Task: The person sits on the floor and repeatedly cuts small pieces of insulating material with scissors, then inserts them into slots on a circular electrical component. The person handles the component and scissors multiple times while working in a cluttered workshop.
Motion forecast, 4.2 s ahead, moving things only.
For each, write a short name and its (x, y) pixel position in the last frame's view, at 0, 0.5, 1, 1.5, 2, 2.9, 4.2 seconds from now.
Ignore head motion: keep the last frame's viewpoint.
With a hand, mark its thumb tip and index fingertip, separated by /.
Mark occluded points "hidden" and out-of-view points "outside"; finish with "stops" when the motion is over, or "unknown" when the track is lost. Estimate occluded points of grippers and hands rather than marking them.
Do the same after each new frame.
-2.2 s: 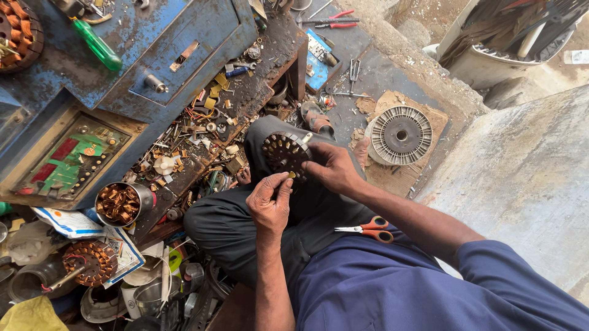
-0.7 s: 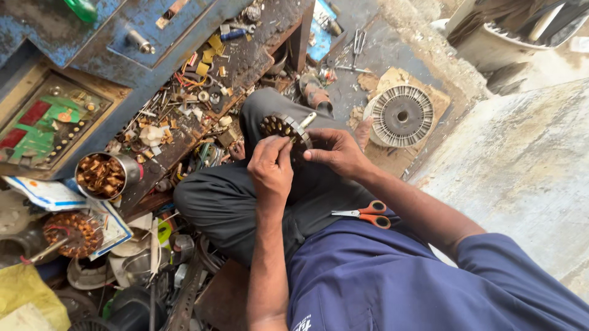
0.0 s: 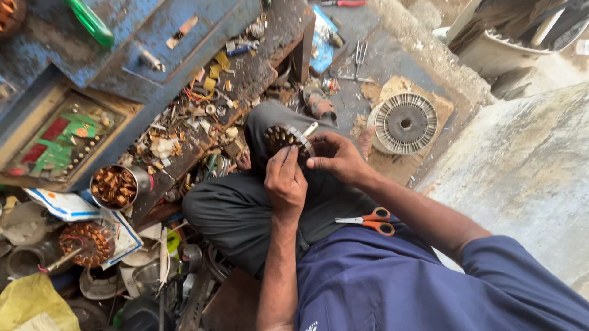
round slotted metal stator with shaft: (289, 143) (288, 146) (286, 145) (286, 144) (276, 160) (276, 156) (269, 166)

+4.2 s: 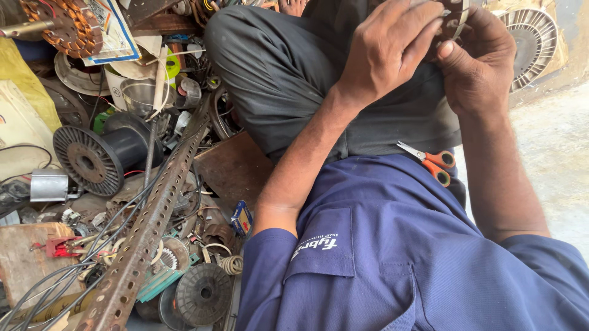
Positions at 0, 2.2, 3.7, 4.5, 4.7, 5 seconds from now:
round slotted metal stator with shaft: (444, 17) (392, 9) stops
orange-handled scissors: (428, 161) (412, 168) (409, 100) (402, 97) stops
left hand: (433, 23)/(437, 6) outside (396, 47)/(391, 10) (401, 47)/(387, 4) (401, 45)/(386, 4) (402, 48)/(388, 9)
right hand: (442, 44)/(451, 8) (422, 180)/(416, 165) (408, 139)/(401, 83) (399, 130)/(395, 80) (396, 132)/(392, 80) (395, 123)/(394, 77)

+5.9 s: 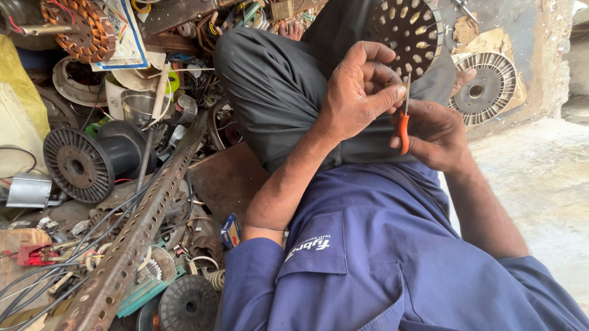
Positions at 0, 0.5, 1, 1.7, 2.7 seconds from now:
orange-handled scissors: (404, 116) (407, 168) (416, 174) stops
flat yellow-brown insulation piece: (402, 85) (384, 82) (371, 80) (368, 77) hidden
left hand: (401, 87)/(390, 55) (384, 85)/(382, 62) (376, 82)/(376, 65) (376, 83)/(377, 71) (423, 132)/(431, 127)
right hand: (394, 143)/(396, 107) (414, 181)/(415, 168) (444, 137)/(443, 133) (452, 141)/(438, 143) (457, 138)/(440, 131)

